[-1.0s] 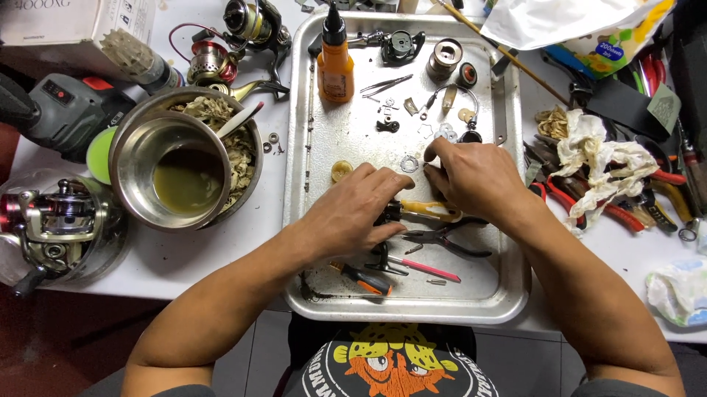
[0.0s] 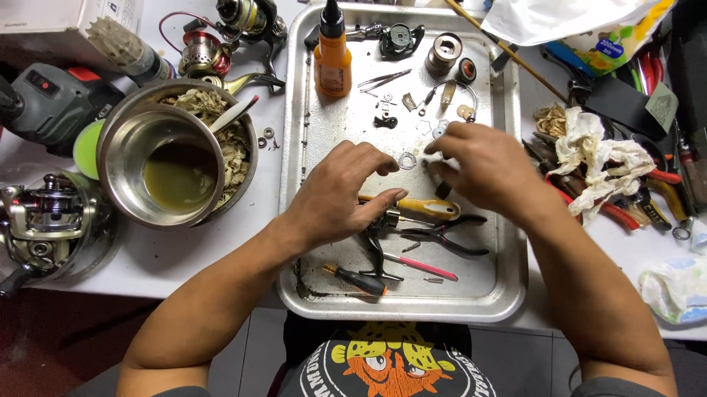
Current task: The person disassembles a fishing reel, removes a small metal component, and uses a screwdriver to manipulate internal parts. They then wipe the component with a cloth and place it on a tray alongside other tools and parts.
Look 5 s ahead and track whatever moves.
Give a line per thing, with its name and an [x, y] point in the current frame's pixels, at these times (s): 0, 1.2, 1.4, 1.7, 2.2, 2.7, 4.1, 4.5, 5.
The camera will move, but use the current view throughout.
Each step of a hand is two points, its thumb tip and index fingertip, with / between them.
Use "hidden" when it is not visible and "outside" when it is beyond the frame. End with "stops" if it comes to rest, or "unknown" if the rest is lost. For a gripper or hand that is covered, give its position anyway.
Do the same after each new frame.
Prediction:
stained white cloth: [602, 161] [602, 161] [602, 161] [583, 132] [590, 148] [528, 155] [481, 193] [469, 205] [469, 206]
tiny metal reel component: hidden [425, 171] [446, 178] [468, 168] hidden hidden hidden [454, 199] [458, 201]
left hand: [401, 192]/[397, 170] [423, 180]/[432, 170] [445, 177]/[455, 185] [465, 174]/[472, 185] [511, 158]/[498, 177] [518, 171]/[538, 172] [481, 225]/[490, 166] [450, 209]/[447, 191] [455, 210]/[450, 195]
right hand: [436, 167]/[432, 156] [427, 171]/[424, 166] [454, 180]/[447, 178] [556, 121]/[586, 102] [624, 149]/[623, 148] [544, 165]/[550, 153] [501, 206]/[478, 197] [485, 198]/[485, 221] [485, 199]/[486, 226]

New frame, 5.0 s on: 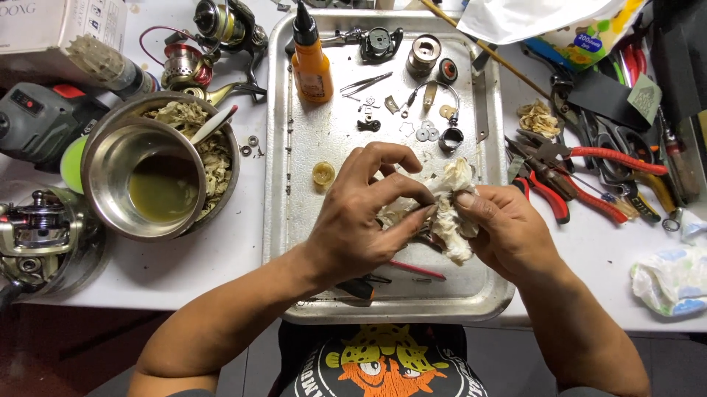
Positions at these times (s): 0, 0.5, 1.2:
stained white cloth: [449, 207] [636, 161] [571, 120]
tiny metal reel component: [435, 203] [391, 165] [351, 133]
left hand: [430, 213]/[424, 198] [388, 171]/[385, 173] [356, 141]/[346, 129]
right hand: [463, 200]/[465, 226] [681, 107]/[664, 108] [431, 167]/[440, 160]

